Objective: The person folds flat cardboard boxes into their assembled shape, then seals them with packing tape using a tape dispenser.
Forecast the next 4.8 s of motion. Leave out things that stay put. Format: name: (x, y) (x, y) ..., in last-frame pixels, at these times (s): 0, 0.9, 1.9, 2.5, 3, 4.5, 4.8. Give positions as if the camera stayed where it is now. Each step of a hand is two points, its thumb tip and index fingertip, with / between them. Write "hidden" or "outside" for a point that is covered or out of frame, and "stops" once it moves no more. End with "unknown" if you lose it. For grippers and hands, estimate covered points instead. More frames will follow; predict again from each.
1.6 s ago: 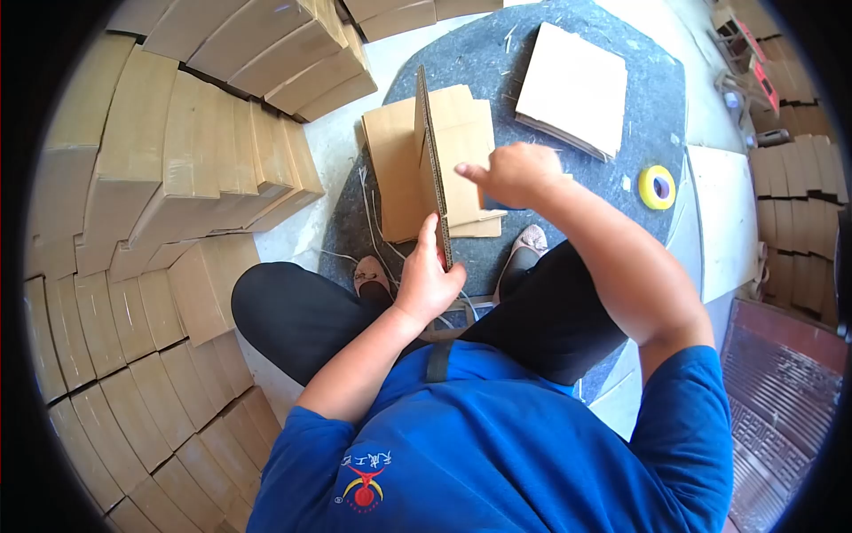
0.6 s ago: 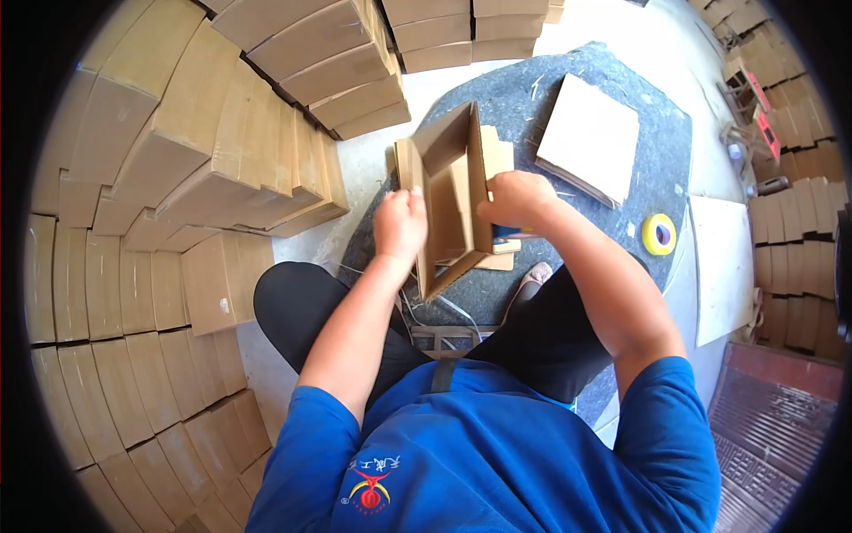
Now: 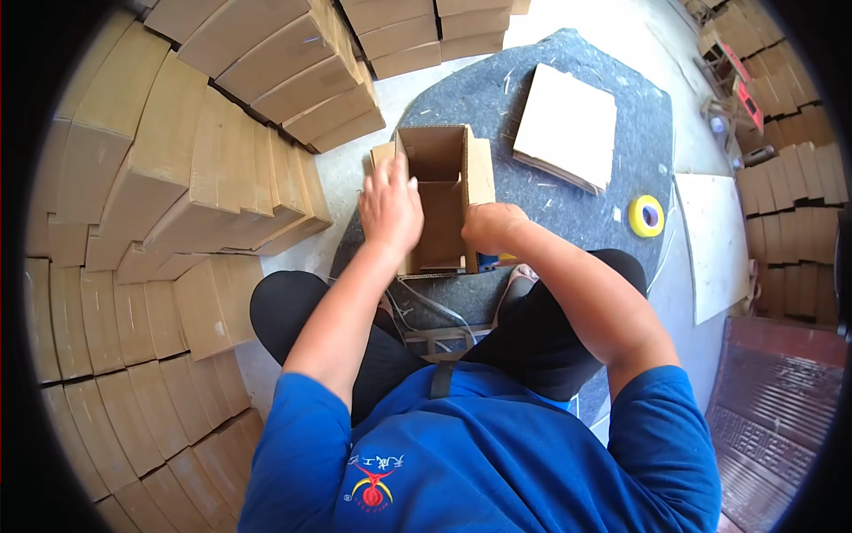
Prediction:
blue and orange tape dispenser: (494, 257) (492, 261) (513, 242) (513, 249) (480, 202) (511, 142) (521, 140)
left hand: (410, 181)/(401, 163) (438, 157)/(437, 117) (450, 189)/(409, 176) (434, 200)/(425, 174) (438, 208)/(433, 177) (411, 243)/(450, 222) (419, 228)/(433, 197)
right hand: (474, 232)/(477, 233) (472, 233)/(481, 224) (458, 233)/(465, 197) (442, 275)/(451, 224) (448, 189)/(465, 147) (502, 138)/(519, 125) (538, 136)/(542, 132)

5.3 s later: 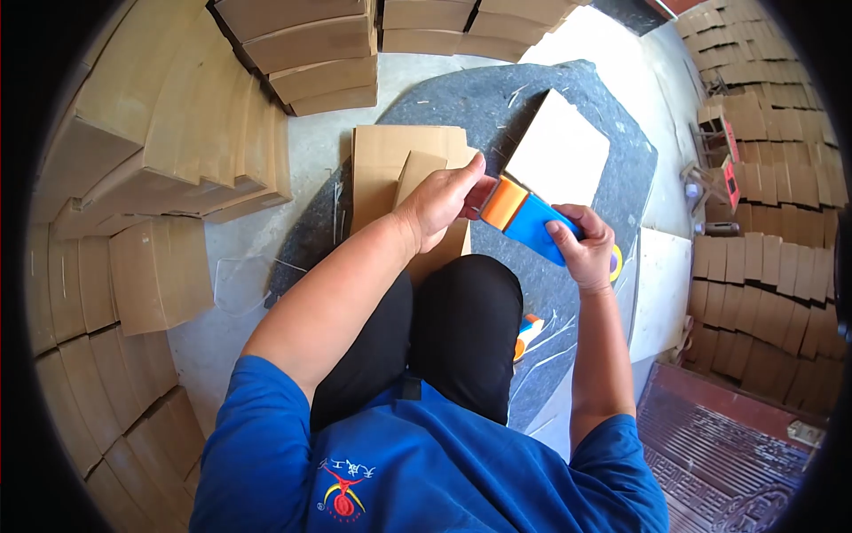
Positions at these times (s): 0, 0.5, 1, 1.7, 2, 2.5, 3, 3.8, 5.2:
brown cardboard box: (429, 220) (429, 220) (429, 220) (429, 220) (429, 220) (429, 220) (429, 220) (412, 235) (419, 257)
blue and orange tape dispenser: (532, 223) (484, 192) (510, 196) (511, 200) (537, 214) (557, 198) (517, 201) (485, 230) (475, 340)
left hand: (477, 150)/(502, 185) (415, 159)/(421, 166) (390, 161)/(389, 168) (450, 165)/(435, 162) (455, 167)/(438, 166) (453, 164)/(437, 164) (453, 163)/(439, 164) (383, 181)/(377, 179) (413, 301)/(432, 306)
right hand: (547, 224)/(554, 212) (496, 189)/(505, 182) (520, 189)/(528, 188) (520, 196)/(526, 194) (543, 209)/(547, 208) (568, 189)/(574, 191) (523, 197)/(533, 196) (475, 220)/(480, 212) (487, 336)/(492, 325)

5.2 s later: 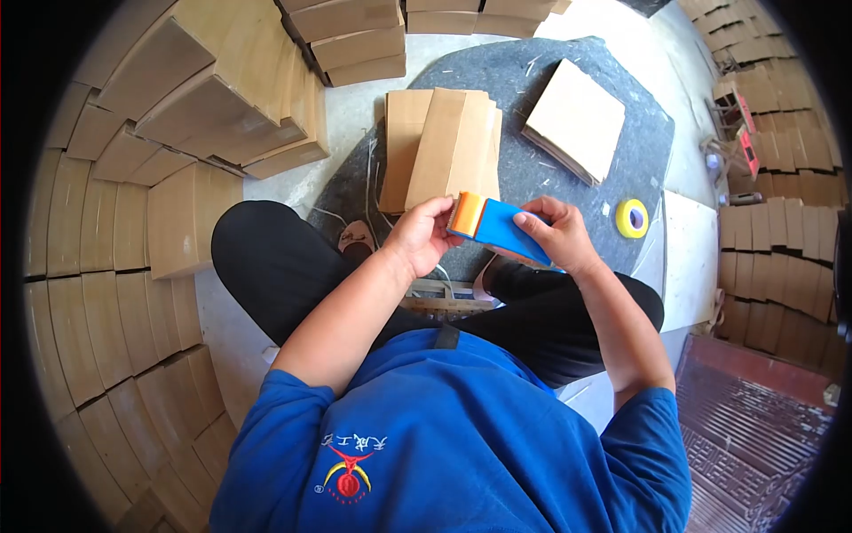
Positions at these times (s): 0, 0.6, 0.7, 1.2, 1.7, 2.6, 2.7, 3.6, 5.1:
brown cardboard box: (451, 149) (451, 149) (451, 149) (451, 156) (456, 152) (457, 153) (460, 142) (469, 156) (441, 144)
blue and orange tape dispenser: (503, 228) (501, 208) (498, 209) (499, 216) (500, 216) (506, 258) (510, 267) (552, 192) (470, 135)
left hand: (443, 194)/(461, 200) (401, 165)/(398, 173) (401, 170)/(398, 178) (412, 186)/(389, 201) (458, 239)/(453, 175) (446, 225)/(457, 171) (456, 210)/(462, 160) (409, 133)/(397, 137) (385, 128)/(382, 133)
right hand: (514, 218)/(519, 216) (511, 199)/(521, 195) (508, 201)/(518, 197) (508, 209)/(516, 204) (508, 210)/(515, 205) (475, 240)/(476, 222) (472, 260)/(473, 252) (547, 187)/(551, 173) (467, 123)/(481, 121)

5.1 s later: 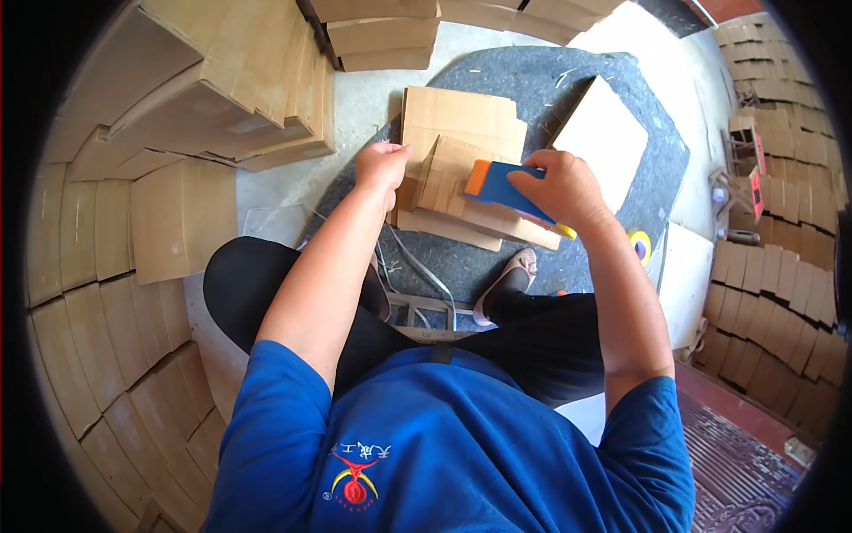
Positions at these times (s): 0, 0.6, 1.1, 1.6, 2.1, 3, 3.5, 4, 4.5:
brown cardboard box: (479, 191) (479, 191) (498, 199) (501, 199) (522, 206) (507, 202) (520, 201) (510, 201) (535, 161)
blue and orange tape dispenser: (516, 189) (501, 192) (540, 202) (629, 250) (602, 247) (580, 246) (573, 252) (569, 262) (606, 242)
left hand: (410, 149)/(405, 151) (397, 163)/(389, 165) (450, 158)/(438, 159) (449, 156)/(439, 162) (486, 170)/(490, 138) (549, 255)/(571, 206) (563, 260)/(573, 204) (502, 211)/(486, 162) (461, 148)/(436, 117)
right hand: (518, 179)/(529, 173) (510, 183)/(519, 182) (547, 197)/(554, 188) (633, 248)/(633, 242) (607, 244)/(611, 239) (556, 241)/(559, 220) (573, 243)/(575, 248) (558, 239)/(569, 216) (603, 216)/(612, 183)

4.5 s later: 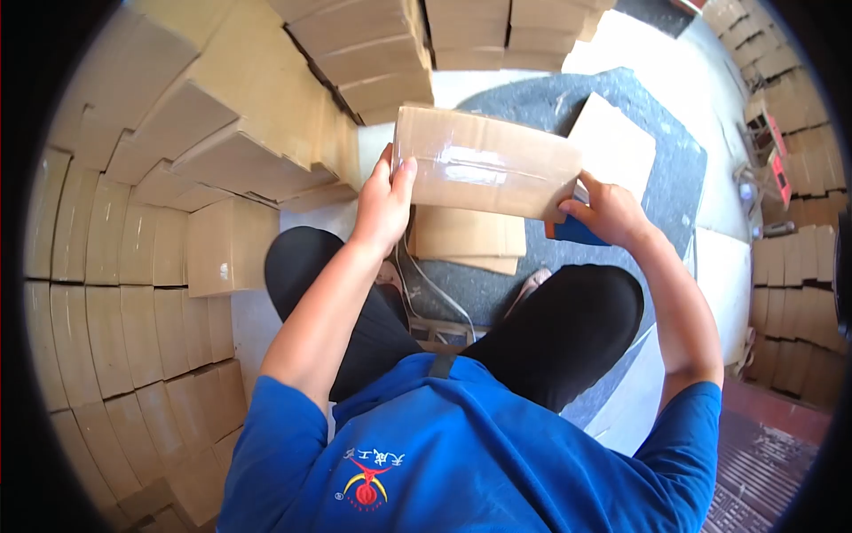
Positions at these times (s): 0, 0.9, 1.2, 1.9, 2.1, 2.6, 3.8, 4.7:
brown cardboard box: (486, 164) (178, 303) (192, 258) (207, 246) stops
brown cardboard box: (463, 232) (463, 232) (463, 232) (463, 232) (463, 232) (465, 193) (500, 191) (497, 200)
blue and orange tape dispenser: (579, 229) (237, 243) (251, 228) (490, 121) (537, 135) (596, 143) (548, 199) (566, 227)
left hand: (411, 160)/(400, 144) (216, 372)/(206, 368) (227, 300)/(217, 312) (251, 243)/(248, 241) (335, 154)/(344, 130) (440, 235)/(415, 234) (491, 266)/(481, 219) (467, 176)/(461, 191)
right hand: (567, 203)/(575, 173) (216, 259)/(200, 231) (238, 215)/(239, 184) (513, 85)/(518, 80) (560, 117)/(565, 102) (622, 142)/(629, 124) (528, 170)/(540, 182) (545, 209)/(546, 211)

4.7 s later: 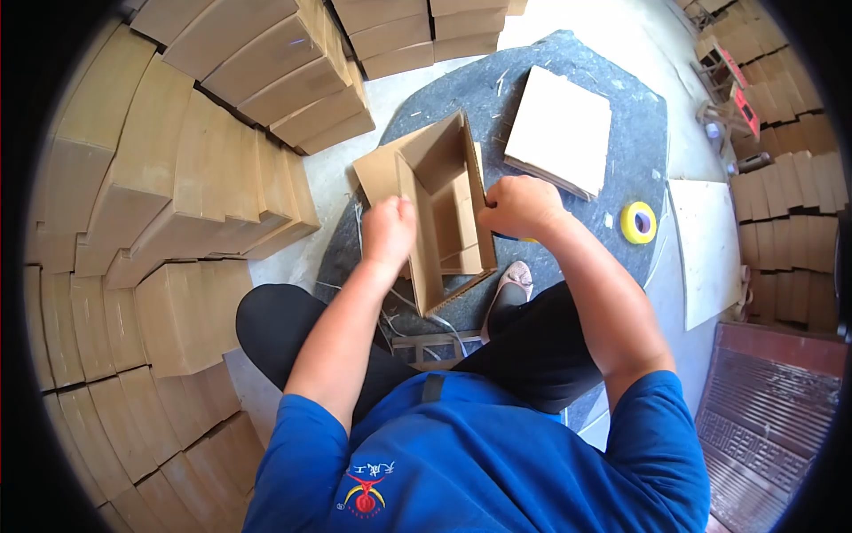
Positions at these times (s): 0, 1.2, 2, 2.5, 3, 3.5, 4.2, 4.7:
blue and orange tape dispenser: (522, 229) (499, 256) (497, 257) (495, 255) (499, 256) (514, 245) (531, 189) (477, 191)
left hand: (406, 198)/(405, 213) (454, 250)/(443, 241) (441, 170)/(439, 132) (446, 184)/(452, 175) (423, 185)/(393, 159) (455, 204)/(429, 170) (443, 208)/(435, 179) (445, 213)/(434, 179)
right hand: (494, 216)/(498, 216) (474, 232)/(481, 234) (470, 238)/(481, 235) (468, 236)/(479, 233) (466, 237)/(477, 236) (450, 241)/(473, 212) (465, 193)/(487, 162) (446, 180)/(459, 147)

